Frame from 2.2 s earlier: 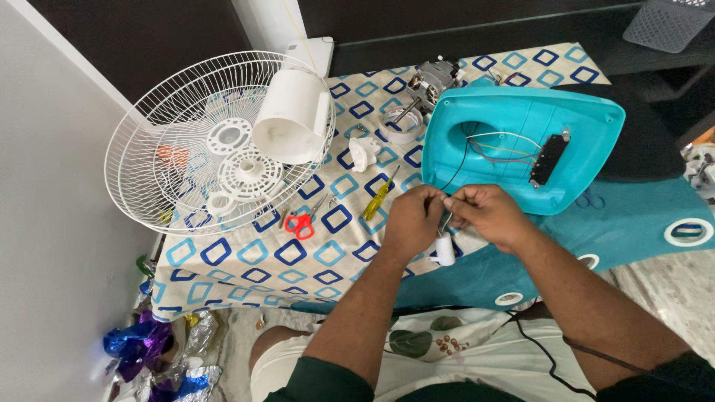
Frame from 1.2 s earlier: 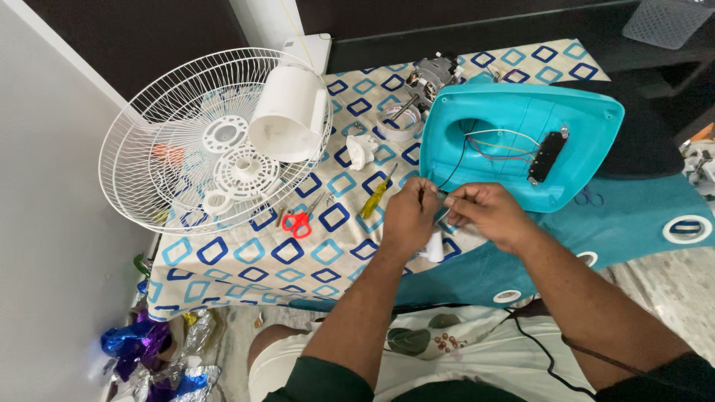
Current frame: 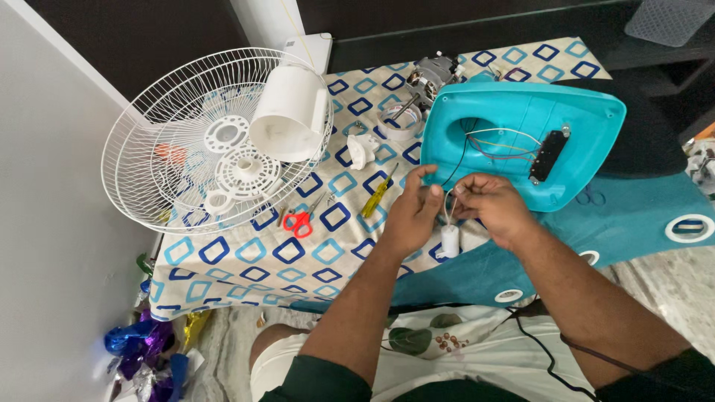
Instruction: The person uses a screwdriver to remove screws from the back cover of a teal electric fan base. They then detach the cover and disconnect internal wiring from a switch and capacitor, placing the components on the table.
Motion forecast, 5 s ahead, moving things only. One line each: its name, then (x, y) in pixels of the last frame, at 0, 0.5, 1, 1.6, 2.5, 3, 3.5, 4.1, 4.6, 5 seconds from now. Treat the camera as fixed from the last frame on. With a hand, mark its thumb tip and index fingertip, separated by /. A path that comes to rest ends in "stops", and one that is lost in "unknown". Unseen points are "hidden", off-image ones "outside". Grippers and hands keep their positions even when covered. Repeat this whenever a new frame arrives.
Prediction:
white cylindrical capacitor: (450, 241) (447, 229) (379, 223) (335, 197) (348, 192) (356, 190) stops
yellow-handled screwdriver: (377, 197) (377, 197) (377, 197) (377, 197) (377, 197) (377, 197) (377, 197) (396, 181) (427, 206) (534, 235)
left hand: (441, 187)/(433, 171) (460, 239)/(438, 184) (396, 226)/(387, 206) (343, 204)/(331, 181) (390, 199)/(374, 179) (484, 201)/(478, 182) (495, 216)/(493, 200) (397, 210)/(400, 180) (428, 222)/(426, 197) (537, 220)/(528, 198)
right hand: (459, 189)/(456, 193) (465, 185)/(460, 190) (460, 189)/(457, 194) (461, 187)/(457, 191) (466, 197)/(463, 199) (575, 179)/(590, 184) (540, 205)/(578, 179) (552, 209)/(572, 190) (563, 209)/(572, 196) (540, 230)/(520, 235)

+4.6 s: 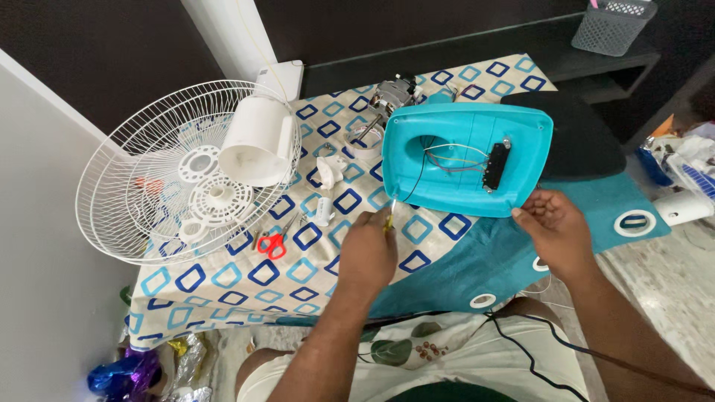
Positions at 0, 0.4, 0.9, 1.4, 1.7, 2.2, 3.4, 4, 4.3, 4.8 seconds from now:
yellow-handled screwdriver: (390, 219) (490, 239) (497, 240) (496, 234) (503, 229) (503, 214) (496, 224) (491, 225) (487, 225) (494, 220)
left hand: (391, 234)/(388, 211) (488, 225)/(481, 205) (477, 187)/(486, 181) (485, 193)/(487, 181) (484, 195)/(487, 182) (491, 199)/(489, 180) (498, 194)/(484, 174) stops
right hand: (518, 214)/(524, 201) (497, 234)/(481, 241) (499, 234)/(488, 242) (498, 224)/(487, 235) (505, 219)/(497, 230) (496, 226)/(510, 232) (498, 223)/(493, 225) (497, 224)/(485, 226) (495, 224)/(481, 228) (494, 220)/(490, 223)

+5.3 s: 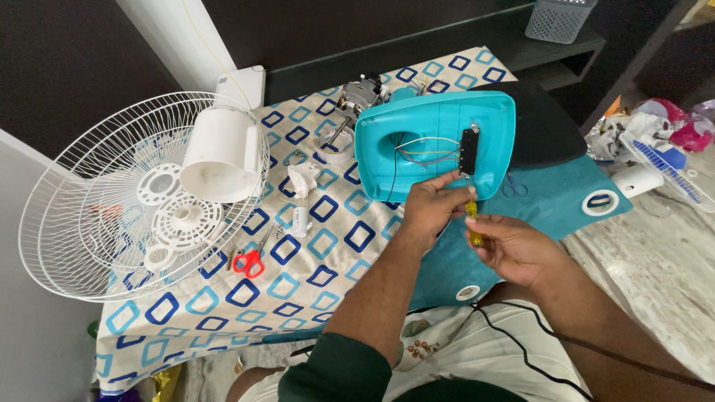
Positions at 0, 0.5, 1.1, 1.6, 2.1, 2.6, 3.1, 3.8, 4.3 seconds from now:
yellow-handled screwdriver: (473, 219) (470, 220) (474, 217) (472, 219) (474, 217) (533, 189) (513, 170) stops
left hand: (472, 189)/(462, 173) (471, 191)/(461, 173) (472, 192)/(466, 175) (475, 190)/(466, 173) (475, 191)/(465, 175) (472, 188)/(461, 186) (474, 178)/(463, 185) (471, 176)/(468, 189) (467, 178)/(471, 199)
right hand: (471, 221)/(465, 221) (475, 221)/(463, 220) (472, 217)/(460, 218) (477, 215)/(463, 217) (480, 210)/(468, 212) (500, 195)/(510, 187) (484, 182)/(488, 177) stops

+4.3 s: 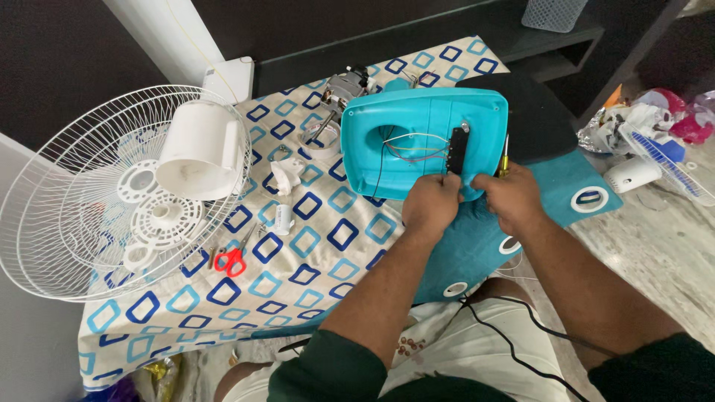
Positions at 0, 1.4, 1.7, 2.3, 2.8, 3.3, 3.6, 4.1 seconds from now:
yellow-handled screwdriver: (504, 164) (509, 165) (513, 166) (505, 201) (474, 189) stops
teal fan base: (423, 143) (430, 151) (430, 152) (414, 158) (426, 150) (430, 145) stops
left hand: (454, 177)/(459, 198) (250, 264)/(246, 258) (252, 267)/(246, 254) (354, 200)/(352, 183) (454, 142)/(467, 80) (462, 140)/(470, 121) stops
right hand: (473, 182)/(479, 176) (476, 184)/(484, 180) (477, 183)/(487, 179) (504, 172)/(494, 170) (476, 155)/(457, 167) (477, 157)/(463, 169) stops

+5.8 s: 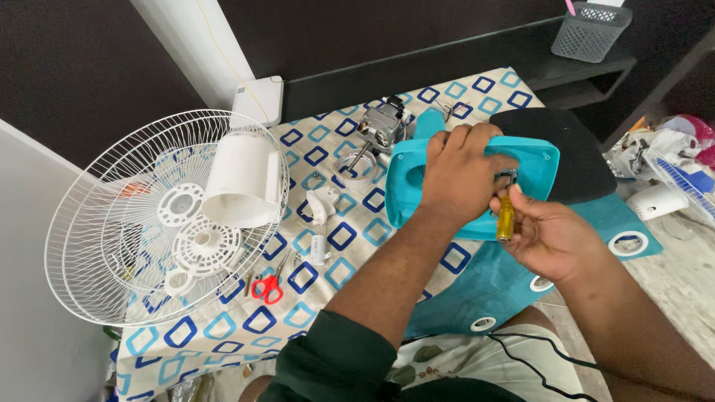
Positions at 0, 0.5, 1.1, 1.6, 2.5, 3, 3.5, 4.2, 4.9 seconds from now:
yellow-handled screwdriver: (506, 213) (535, 218) (529, 211) (524, 223) (538, 223) (534, 220) (536, 230) (542, 183) (538, 185)
left hand: (504, 185)/(510, 170) (503, 185)/(509, 169) (501, 185)/(508, 169) (503, 183)/(508, 170) (504, 186)/(509, 170) (505, 189)/(509, 170) (505, 186)/(510, 169) (499, 184)/(507, 160) (497, 189)/(496, 174)
right hand: (519, 188)/(508, 192) (536, 179)/(519, 201) (536, 193)/(519, 194) (528, 191)/(506, 204) (530, 193)/(518, 195) (528, 188)/(513, 190) (523, 189)/(510, 197) (505, 177)/(519, 172) (507, 177)/(520, 174)

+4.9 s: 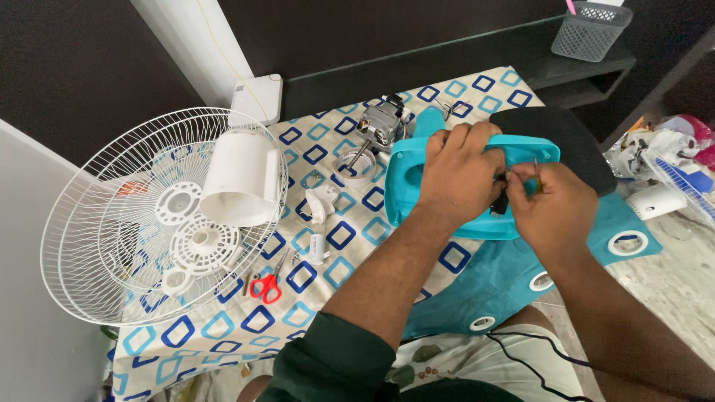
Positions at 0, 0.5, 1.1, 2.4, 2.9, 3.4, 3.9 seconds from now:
yellow-handled screwdriver: (538, 184) (535, 180) (540, 175) (513, 229) (520, 220) (531, 222) (532, 218)
left hand: (497, 188)/(497, 173) (497, 182)/(493, 174) (497, 189)/(503, 166) (500, 188)/(512, 167) stops
right hand: (508, 176)/(521, 173) (508, 176)/(520, 178) (517, 193)/(527, 192) (522, 208)/(497, 211) (529, 198)/(513, 208) (537, 193)/(514, 200) (531, 179)/(519, 196)

